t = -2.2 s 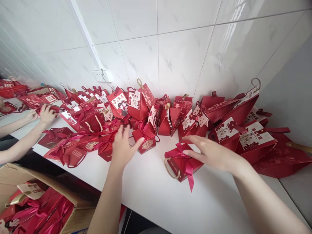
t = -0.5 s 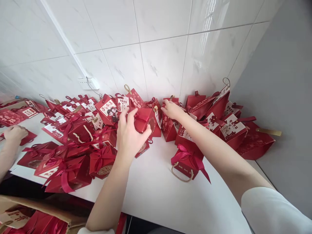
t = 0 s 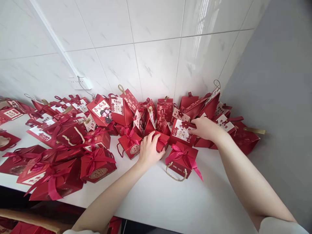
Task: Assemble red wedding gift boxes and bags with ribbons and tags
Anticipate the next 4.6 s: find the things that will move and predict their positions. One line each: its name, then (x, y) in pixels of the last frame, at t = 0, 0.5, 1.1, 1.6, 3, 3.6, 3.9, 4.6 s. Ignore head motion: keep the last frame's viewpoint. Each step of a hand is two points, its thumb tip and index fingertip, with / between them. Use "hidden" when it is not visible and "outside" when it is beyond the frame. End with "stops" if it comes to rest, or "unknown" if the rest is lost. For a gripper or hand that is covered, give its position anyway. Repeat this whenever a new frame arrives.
red gift box with gold rope handles: (181, 161) (181, 161) (171, 173) (201, 222) (159, 156) stops
red hexagonal gift box with bow: (159, 141) (161, 133) (154, 137) stops
red hexagonal gift box with bow and red cord: (98, 164) (98, 164) (102, 164) (165, 157) (192, 152) (190, 158) (193, 160) (191, 164)
red gift bag with white illustrated tag: (183, 132) (176, 124) (176, 128) stops
red gift box with bow and gold emblem: (98, 139) (98, 139) (98, 139) (98, 139) (107, 150) (92, 150) stops
left hand: (162, 147)/(160, 134) (168, 135)/(159, 123) (103, 156)/(90, 154) (157, 173)/(153, 150) (113, 153)/(101, 141) (92, 161)/(91, 150) (81, 164)/(65, 155) (109, 154)/(104, 144)
right hand: (191, 130)/(191, 127) (180, 120)/(184, 115) (177, 188)/(165, 157) outside/(181, 192) (168, 162)/(159, 146) (189, 161)/(182, 147) (200, 164)/(186, 148) (192, 167)/(180, 150)

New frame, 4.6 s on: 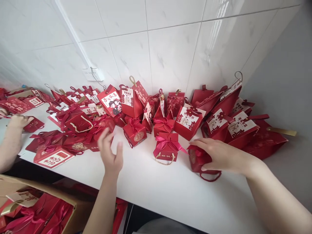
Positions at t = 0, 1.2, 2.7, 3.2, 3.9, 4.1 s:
red gift box with gold rope handles: (167, 148) (158, 161) stops
red hexagonal gift box with bow and red cord: (202, 159) (193, 145) stops
left hand: (120, 142)/(115, 132) (157, 154)/(160, 153) (158, 153)/(156, 156) (156, 154)/(154, 152) (143, 166)/(139, 174) (142, 166)/(139, 175)
right hand: (203, 163)/(190, 144) (167, 153)/(165, 158) (165, 163)/(169, 172) (168, 168)/(174, 175) (154, 159)/(157, 157) (154, 158)/(158, 158)

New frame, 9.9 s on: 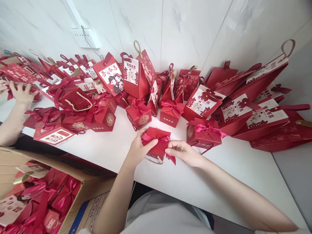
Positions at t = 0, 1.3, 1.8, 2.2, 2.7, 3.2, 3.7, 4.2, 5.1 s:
red gift box with gold rope handles: (156, 144) (166, 131) (165, 136) (164, 139) (168, 134) (159, 121) (163, 125) (167, 130) (165, 138)
left hand: (157, 139)/(151, 128) (160, 147)/(165, 121) (155, 147)/(161, 122) (155, 148)/(160, 123) (158, 143)/(161, 124) (150, 133)/(155, 122) (150, 131)/(159, 120) (154, 136)/(156, 116) (151, 136)/(153, 132)
right hand: (166, 151)/(170, 156) (170, 148)/(176, 119) (173, 149)/(176, 120) (171, 154)/(176, 121) (175, 141)/(169, 128) (182, 146)/(183, 124) (184, 135)/(178, 125) (178, 139)/(175, 124) (180, 132)/(179, 123)

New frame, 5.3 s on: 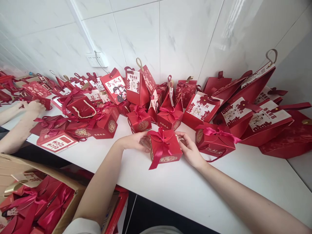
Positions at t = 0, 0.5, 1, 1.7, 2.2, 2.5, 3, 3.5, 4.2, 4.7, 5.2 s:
red gift box with gold rope handles: (165, 146) (166, 149) (158, 137) (155, 138) (157, 138) (161, 137) (172, 137) (167, 131) (165, 131) (137, 119) (145, 126)
left hand: (149, 150)/(156, 138) (147, 138)/(143, 142) (128, 119)/(123, 125) (130, 125)/(124, 130) (145, 156)/(151, 139) (152, 151)/(157, 136) (159, 144)/(164, 128) (155, 133)/(156, 126) (153, 135)/(156, 123) (137, 121)/(153, 121) (140, 121)/(154, 122)
right hand: (177, 139)/(175, 134) (183, 135)/(180, 142) (188, 137)/(193, 146) (191, 134)/(196, 140) (165, 160)/(174, 126) (166, 153)/(181, 127) (185, 141)/(184, 129) (175, 146)/(178, 126) (172, 153)/(185, 126) (171, 152)/(174, 131) (174, 151)/(175, 132)

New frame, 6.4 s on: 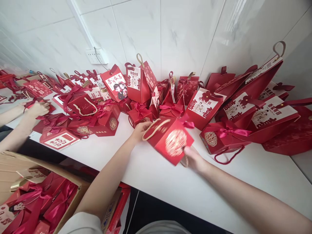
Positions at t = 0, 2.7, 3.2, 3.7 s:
red gift box with gold rope handles: (171, 139) outside hidden hidden
left hand: (157, 129)/(158, 128) outside unknown
right hand: (183, 147)/(172, 131) (184, 144)/(183, 138) (183, 145)/(181, 139) (181, 143)/(179, 138)

